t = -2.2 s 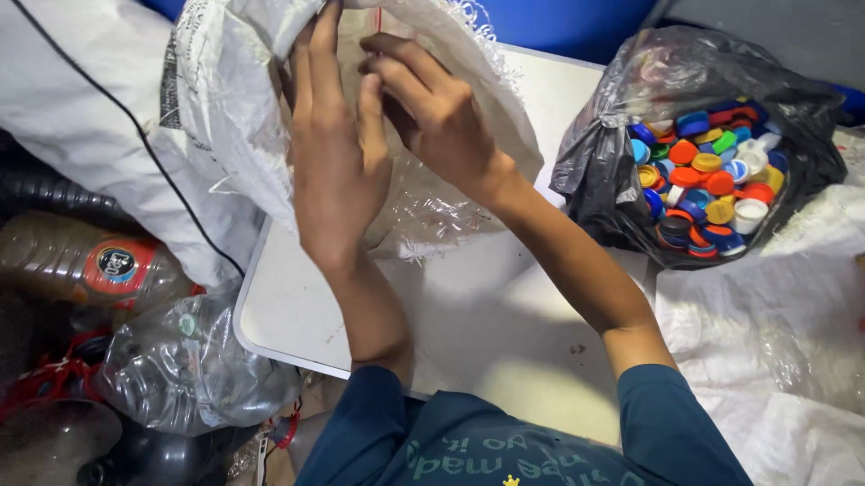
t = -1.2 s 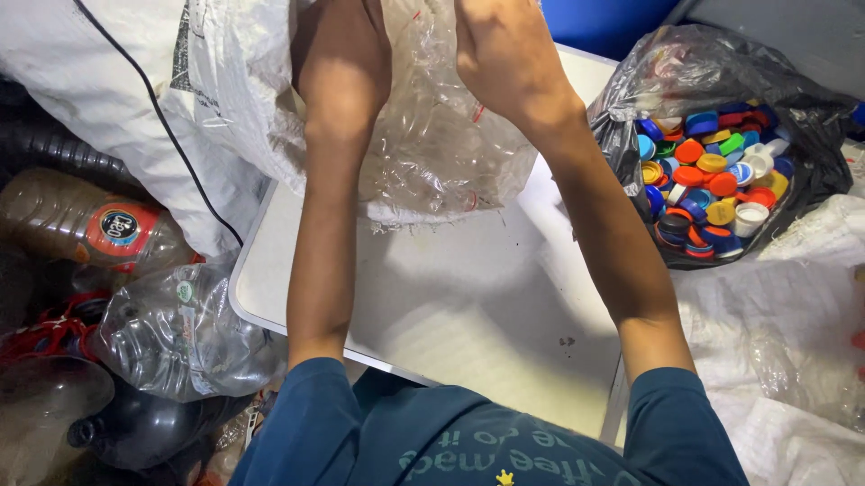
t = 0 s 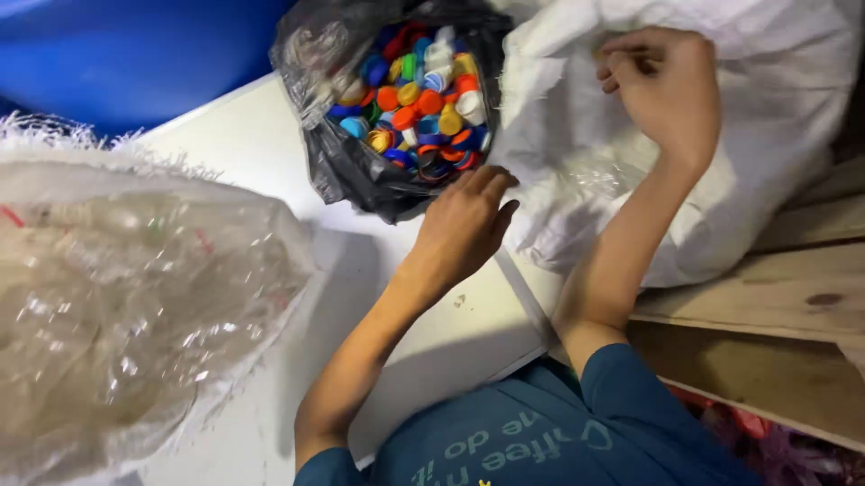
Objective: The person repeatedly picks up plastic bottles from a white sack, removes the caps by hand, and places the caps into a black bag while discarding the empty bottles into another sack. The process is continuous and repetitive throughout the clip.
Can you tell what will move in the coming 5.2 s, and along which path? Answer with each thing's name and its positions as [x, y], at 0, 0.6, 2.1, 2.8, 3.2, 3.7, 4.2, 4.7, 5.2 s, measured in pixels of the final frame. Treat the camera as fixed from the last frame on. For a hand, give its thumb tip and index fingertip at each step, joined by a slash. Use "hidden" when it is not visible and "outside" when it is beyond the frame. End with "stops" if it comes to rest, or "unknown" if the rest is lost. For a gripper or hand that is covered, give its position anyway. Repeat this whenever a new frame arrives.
small crumpled clear plastic bottle: hidden hidden [402, 146] [404, 182] [431, 230] [418, 238] [418, 238] [404, 244] [390, 235]
orange-red bottle cap: hidden hidden [437, 94] [434, 101] [410, 112] [413, 108] [401, 104] hidden hidden
left hand: [511, 207]/[511, 184] [613, 200]/[627, 164] [423, 163]/[418, 102] [404, 167]/[406, 143] [423, 215]/[425, 216] [411, 143]/[406, 128] [392, 134]/[390, 106] [350, 131]/[361, 104] [345, 132]/[350, 117]
right hand: [611, 55]/[602, 42] [632, 116]/[635, 90] [435, 65]/[462, 91] [426, 111]/[429, 95] [418, 112]/[414, 95] [420, 105]/[414, 87] [408, 104]/[402, 93] [409, 226]/[404, 221] [396, 236]/[388, 229]

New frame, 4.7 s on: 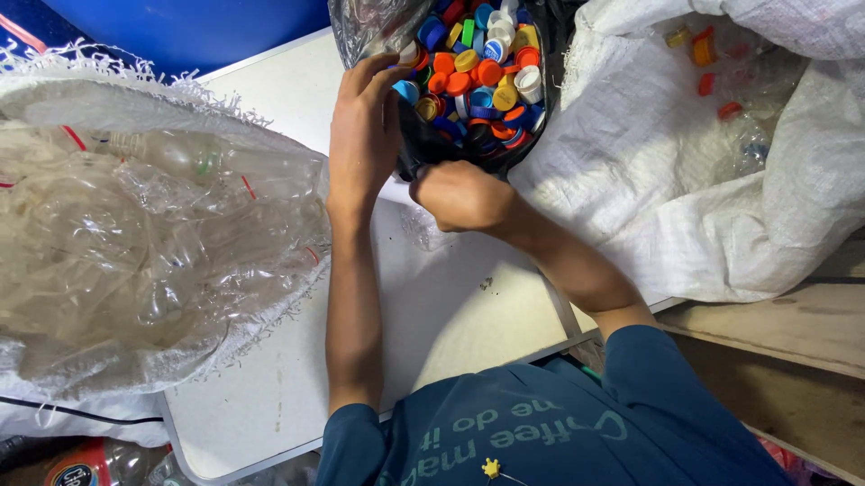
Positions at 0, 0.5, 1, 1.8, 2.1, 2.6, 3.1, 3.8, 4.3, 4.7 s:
small crumpled clear plastic bottle: [432, 223] [418, 213] [433, 130] [465, 43] [490, 67] [485, 106] [543, 70] [484, 114] [534, 66] [527, 67]
left hand: [394, 98]/[408, 70] [389, 98]/[396, 83] [441, 145]/[434, 84] [450, 123]/[466, 103] [464, 112]/[454, 84] [451, 83]/[449, 85] [507, 126]/[499, 75] [461, 99]/[466, 91] [506, 119]/[497, 72] [503, 118]/[492, 68]
right hand: [439, 206]/[435, 199] [424, 214]/[416, 207] [443, 129]/[432, 96] outside [510, 21]/[509, 19] [496, 60]/[501, 83] outside/[578, 35] [456, 122]/[471, 117] outside/[547, 36] outside/[542, 32]

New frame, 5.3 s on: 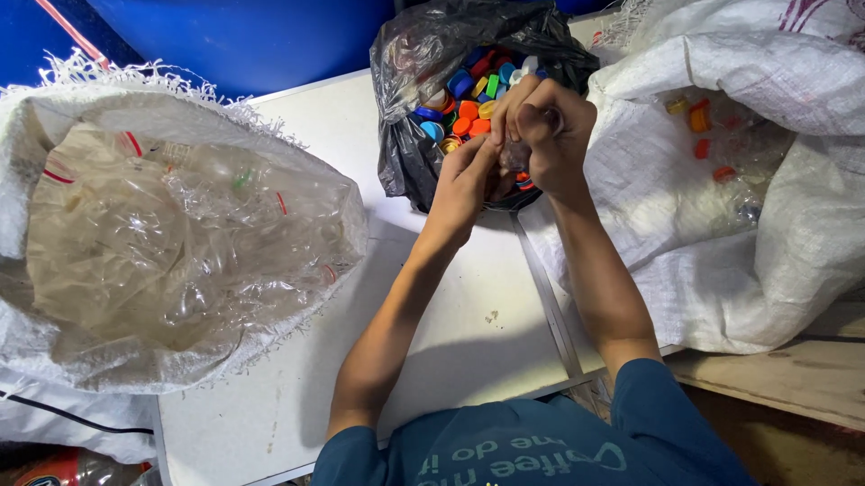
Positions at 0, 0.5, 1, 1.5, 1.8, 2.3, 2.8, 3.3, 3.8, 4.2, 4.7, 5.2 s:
small crumpled clear plastic bottle: [524, 144] [526, 158] [526, 151] [531, 134] [504, 137] [490, 139] [492, 138] [494, 140] [500, 142] [493, 118] [474, 128] [471, 144]
left hand: [494, 140]/[510, 158] [500, 151]/[502, 153] [497, 143]/[500, 148] [483, 140]/[462, 99] [451, 127]/[385, 55] [424, 122]/[369, 55] [448, 136]/[418, 109] [454, 146]/[413, 92] [492, 192]/[475, 110] [492, 151]/[480, 99] [466, 150]/[461, 111] [489, 158]/[459, 135]
right hand: [523, 114]/[525, 129] [515, 119]/[526, 138] [522, 102]/[526, 126] [508, 98]/[503, 107] [470, 113]/[483, 62] [456, 128]/[486, 110] [458, 126]/[488, 106] [459, 129]/[489, 111] [472, 123]/[486, 127] [513, 95]/[508, 86] [494, 98]/[505, 96] [487, 113]/[509, 118]

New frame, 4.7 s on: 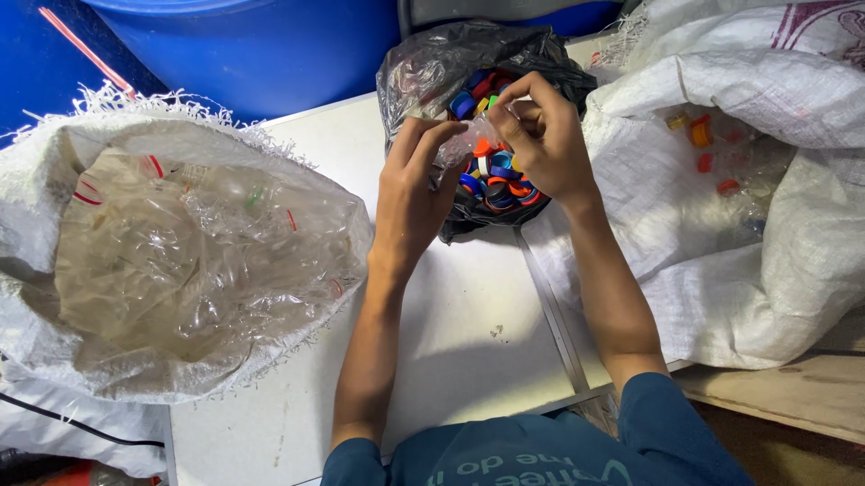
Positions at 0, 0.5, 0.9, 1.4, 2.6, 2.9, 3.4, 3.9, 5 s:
small crumpled clear plastic bottle: [473, 139] [471, 155] [468, 151] [470, 157] [420, 152] [425, 154] [435, 155] [424, 163] hidden
left hand: [465, 161]/[460, 123] [487, 168]/[459, 146] [474, 164]/[455, 136] [486, 165]/[460, 148] [436, 173]/[400, 125] [436, 186]/[410, 129] [441, 186]/[430, 134] [428, 178]/[409, 150] [242, 264]/[61, 195]
right hand: [492, 111]/[504, 109] [486, 125]/[508, 130] [480, 127]/[502, 132] [480, 133]/[499, 140] [453, 169]/[451, 128] [458, 147]/[461, 118] [464, 147]/[458, 120] [447, 167]/[449, 135] [196, 215]/[180, 194]

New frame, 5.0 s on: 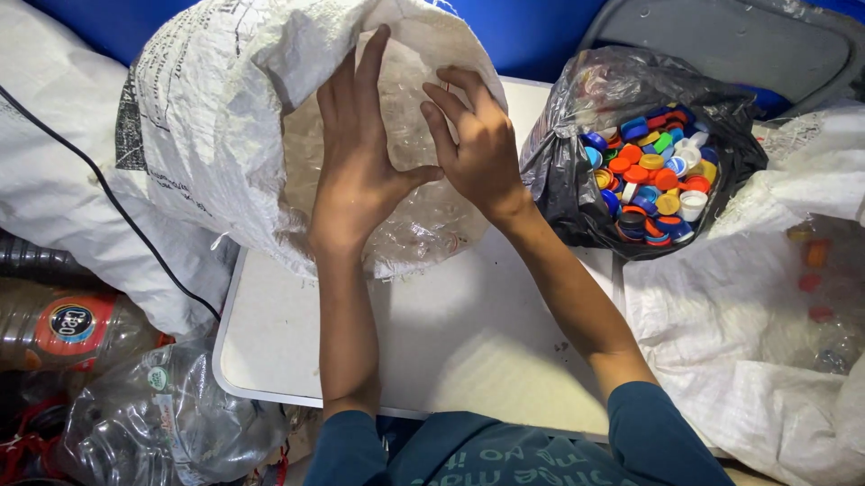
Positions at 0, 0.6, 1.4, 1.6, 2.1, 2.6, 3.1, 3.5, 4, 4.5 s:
small crumpled clear plastic bottle: hidden hidden hidden hidden [817, 321] [798, 254] [776, 229] [750, 234] [751, 220] [722, 241]
orange-red bottle cap: hidden hidden hidden hidden [816, 266] [853, 223] hidden hidden hidden [833, 235]
left hand: [444, 174]/[382, 36] [461, 169]/[455, 79] [738, 367]/[777, 330] [734, 373]/[774, 330] [801, 341]/[794, 275] [792, 240]/[805, 227] [797, 202]/[768, 225] [786, 183]/[726, 224] [799, 180]/[751, 197] [753, 194]/[731, 223]
right hand: [428, 110]/[428, 85] [529, 175]/[540, 135] [853, 320]/outside [835, 325]/outside [812, 301]/[818, 272] [831, 223]/[858, 224] [825, 202]/[843, 214] [813, 197]/[831, 217] [816, 183]/[803, 204] [821, 223]/[842, 241]

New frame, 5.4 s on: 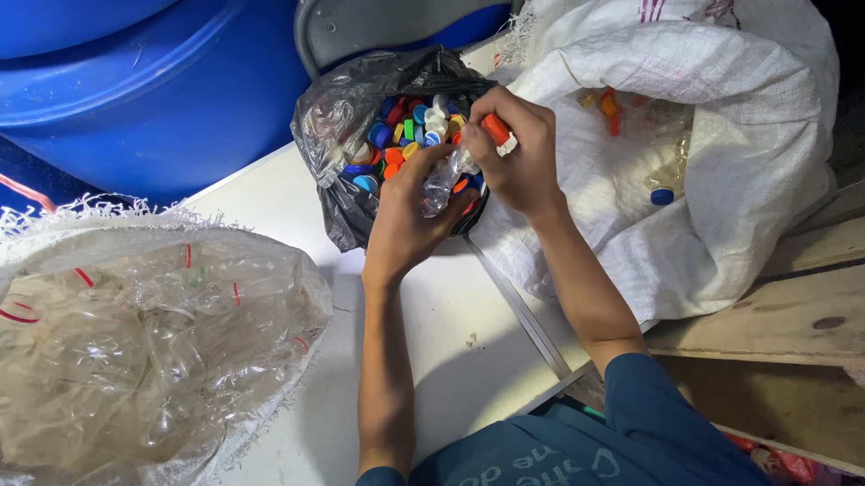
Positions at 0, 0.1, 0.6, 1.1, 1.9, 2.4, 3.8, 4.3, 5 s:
small crumpled clear plastic bottle: [450, 175] [450, 184] [449, 194] [444, 192] [432, 181] [430, 185] [421, 192] [397, 208] [452, 292]
orange-red bottle cap: [495, 128] [500, 136] [488, 176] [485, 182] [472, 166] [472, 172] hidden [441, 150] [442, 161]
left hand: [480, 200]/[451, 148] [482, 204]/[454, 154] [472, 198]/[462, 183] [459, 183]/[455, 186] [435, 193]/[439, 172] [440, 194]/[444, 188] [456, 200]/[443, 192] [427, 225]/[409, 204] [427, 210]/[423, 193]
right hand: [463, 121]/[478, 128] [459, 130]/[463, 122] [436, 169]/[453, 176] [441, 166]/[451, 173] [453, 162]/[490, 163] [455, 173]/[471, 160] [444, 145]/[469, 163] [436, 173]/[436, 145] [441, 174]/[436, 148]

